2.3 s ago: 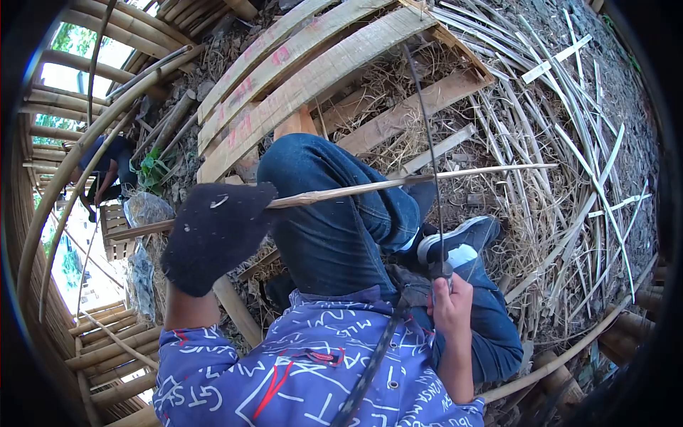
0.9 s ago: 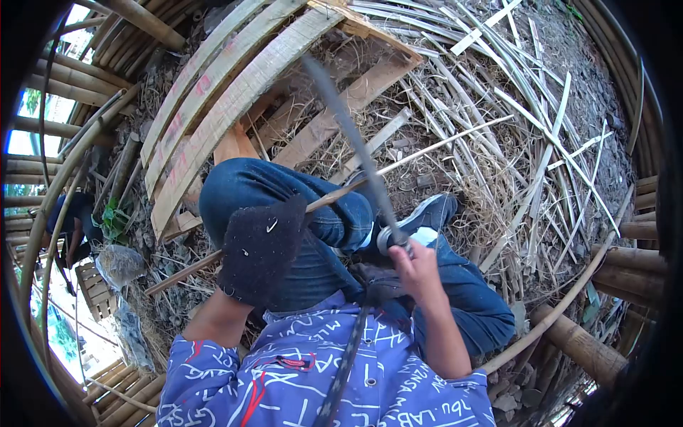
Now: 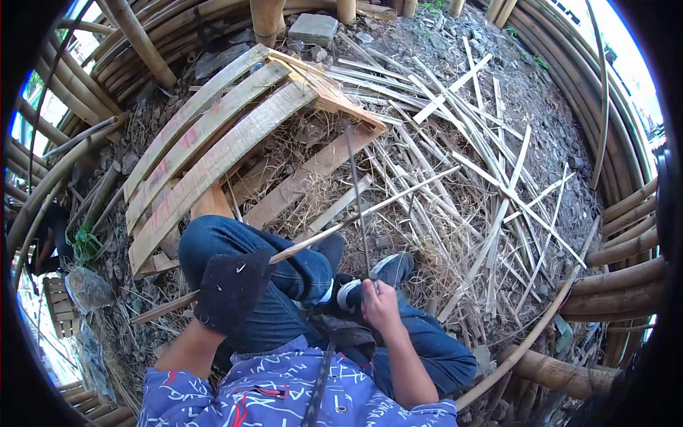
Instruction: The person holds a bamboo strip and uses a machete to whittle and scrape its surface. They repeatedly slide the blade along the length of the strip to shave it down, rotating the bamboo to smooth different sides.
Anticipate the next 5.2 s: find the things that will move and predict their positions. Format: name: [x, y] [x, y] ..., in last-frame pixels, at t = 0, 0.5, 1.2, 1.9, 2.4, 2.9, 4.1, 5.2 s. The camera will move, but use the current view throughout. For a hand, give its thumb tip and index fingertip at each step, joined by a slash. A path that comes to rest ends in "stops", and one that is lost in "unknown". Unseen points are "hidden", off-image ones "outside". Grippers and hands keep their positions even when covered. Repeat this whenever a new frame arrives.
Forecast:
long thin bamboo strip: [302, 246] [300, 240] [293, 245] [305, 238] [318, 238] [325, 234] [316, 238] [314, 241]
machete with dark blade: [360, 211] [317, 224] [372, 219] [390, 198] [406, 216] [410, 213] [383, 197] [408, 208]
right hand: [361, 279]/[362, 291] [365, 278]/[381, 283] [384, 265]/[392, 277] [399, 252]/[403, 269] [402, 253]/[404, 270] [409, 249]/[409, 268] [404, 251]/[412, 263] [403, 267]/[388, 284]

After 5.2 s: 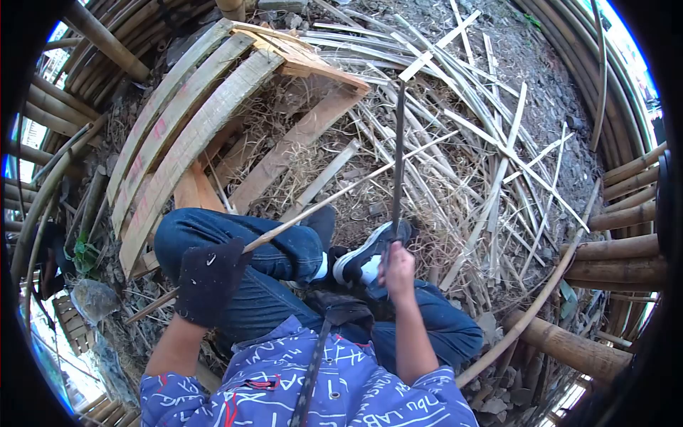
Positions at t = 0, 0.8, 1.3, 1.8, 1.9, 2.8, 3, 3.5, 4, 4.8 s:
long thin bamboo strip: [293, 221] [281, 234] [278, 235] [285, 230] [286, 227] [280, 227] [288, 223] [287, 219] [288, 218] [309, 208]
machete with dark blade: [398, 173] [277, 197] [279, 200] [390, 187] [347, 201] [388, 185] [370, 193] [351, 176] [356, 168] [372, 186]
left hand: [245, 255]/[241, 243] [247, 255]/[246, 246] [249, 255]/[247, 245] [256, 254]/[251, 242] [255, 252]/[249, 241] [251, 253]/[243, 240] [255, 251]/[247, 239] [252, 250]/[245, 237] [254, 247]/[244, 237] [260, 249]/[250, 240]
right hand: [398, 239]/[383, 257] [319, 271]/[334, 276] [331, 266]/[348, 263] [390, 238]/[388, 256] [356, 250]/[360, 266] [390, 238]/[392, 253] [377, 243]/[376, 260] [371, 237]/[378, 248] [372, 229]/[377, 241] [377, 222]/[379, 239]

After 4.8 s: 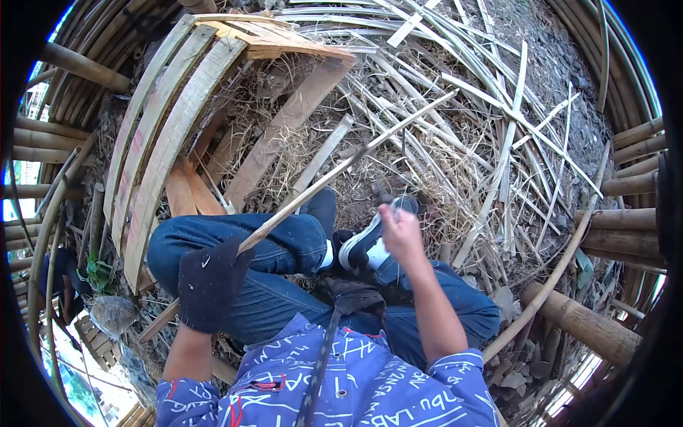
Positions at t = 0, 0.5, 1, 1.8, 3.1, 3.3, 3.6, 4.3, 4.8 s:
long thin bamboo strip: [297, 203] [299, 201] [302, 195] [310, 188] [303, 218] [293, 232] [274, 247] [293, 230] [297, 220]
machete with dark blade: [368, 165] [366, 154] [336, 152] [424, 123] [389, 160] [269, 227] [384, 156] [372, 165] [276, 195]
left hand: [250, 254]/[237, 246] [249, 251]/[237, 244] [242, 260]/[243, 248] [245, 252]/[238, 247] [243, 278]/[238, 270] [230, 300]/[225, 292] [227, 300]/[221, 289] [233, 293]/[228, 281] [229, 288]/[233, 281]
right hand: [377, 206]/[382, 223] [380, 206]/[386, 222] [377, 214]/[389, 220] [426, 161]/[425, 185] [396, 206]/[398, 227] [328, 283]/[342, 283] [397, 211]/[402, 225] [390, 230]/[394, 242] [329, 271]/[336, 285]

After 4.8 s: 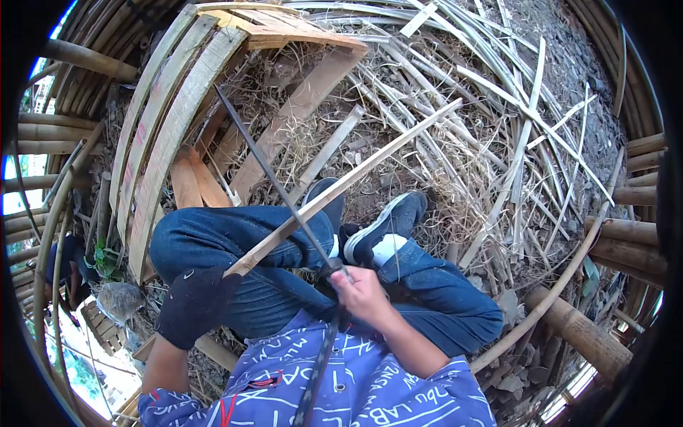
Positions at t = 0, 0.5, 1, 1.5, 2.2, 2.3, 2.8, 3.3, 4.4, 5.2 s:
long thin bamboo strip: [299, 218] [298, 219] [310, 211] [310, 211] [312, 206] [309, 208] [310, 207] [309, 208] [325, 198] [257, 256]
machete with dark blade: [280, 190] [351, 160] [345, 157] [332, 156] [328, 163] [410, 151] [407, 152] [408, 148] [445, 132] [435, 161]
left hand: [229, 285]/[232, 278] [234, 280]/[229, 279] [235, 281]/[230, 280] [233, 282]/[228, 283] [236, 277]/[229, 277] [234, 277]/[226, 275] [234, 276]/[226, 280] [233, 279]/[224, 277] [228, 282]/[221, 280] [197, 327]/[186, 307]
right hand: [330, 270]/[338, 284] [368, 238]/[373, 249] [375, 222]/[384, 234] [365, 226]/[372, 234] [374, 225]/[386, 234] [403, 201]/[404, 221] [410, 194]/[413, 216] [409, 196]/[411, 217] [450, 171]/[448, 194] [433, 233]/[425, 256]

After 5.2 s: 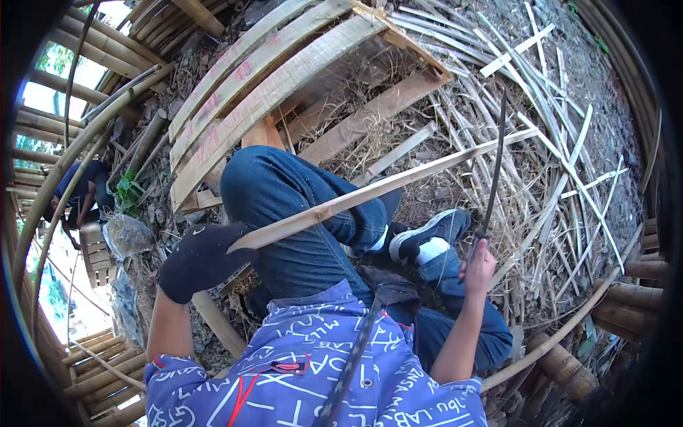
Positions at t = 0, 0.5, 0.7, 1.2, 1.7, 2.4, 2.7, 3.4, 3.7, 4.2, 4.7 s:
long thin bamboo strip: [347, 202] [400, 196] [398, 194] [398, 192] [400, 189] [397, 196] [376, 173] [385, 107] [360, 127] [343, 153] [344, 158]
machete with dark blade: [496, 176] [394, 164] [413, 154] [395, 156] [507, 186] [456, 171] [509, 187] [509, 159] [523, 164] [399, 150] [377, 154]
left hand: [251, 256]/[246, 234] [336, 224]/[330, 211] [337, 221]/[330, 210] [332, 222]/[332, 216] [337, 224]/[330, 211] [319, 237]/[317, 212] [239, 225]/[213, 215] [247, 223]/[231, 211] [242, 225]/[230, 222] [250, 217]/[231, 217] [256, 218]/[231, 218]
right hand: [483, 235]/[470, 258] [409, 253]/[410, 269] [412, 241]/[411, 259] [421, 234]/[433, 245] [489, 236]/[482, 256] [431, 242]/[430, 258] [459, 251]/[455, 263] [441, 269]/[444, 273] [422, 285]/[432, 285] [383, 276]/[392, 275] [380, 284]/[376, 268]

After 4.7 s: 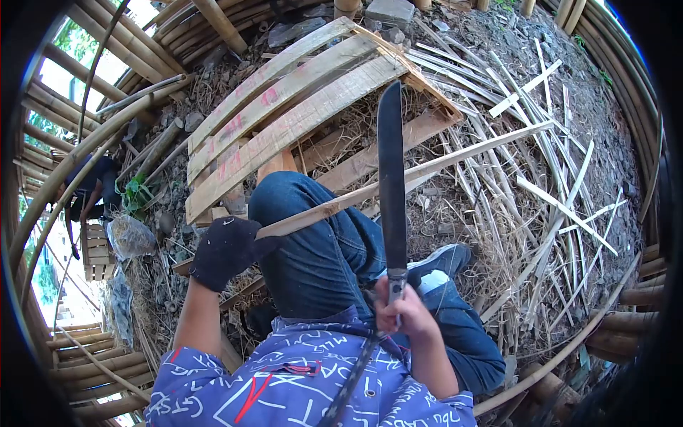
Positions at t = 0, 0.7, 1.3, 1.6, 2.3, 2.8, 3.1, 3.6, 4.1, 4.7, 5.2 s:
long thin bamboo strip: [363, 193] [376, 189] [379, 192] [384, 191] [388, 197] [383, 196] [376, 196] [367, 199] stops
machete with dark blade: [393, 192] [420, 181] [413, 180] [443, 173] [443, 164] [453, 172] [441, 168] [423, 174] [422, 171] [414, 165] [424, 166]
left hand: [277, 241]/[252, 238] [277, 241]/[255, 242] [276, 244]/[259, 244] [272, 245]/[261, 244] [273, 244]/[263, 243] [273, 246]/[264, 242] [275, 244]/[264, 242] [275, 248]/[263, 242] [279, 245]/[267, 242] [274, 246]/[266, 237] [273, 247]/[266, 231]
right hand: [387, 309]/[384, 294] [421, 261]/[421, 260] [428, 269]/[428, 261] [429, 261]/[435, 257] [443, 244]/[453, 240] [432, 244]/[440, 243] [429, 243]/[441, 237] [432, 247]/[442, 243] [420, 243]/[431, 240] [412, 239]/[424, 236] [413, 238]/[426, 232]

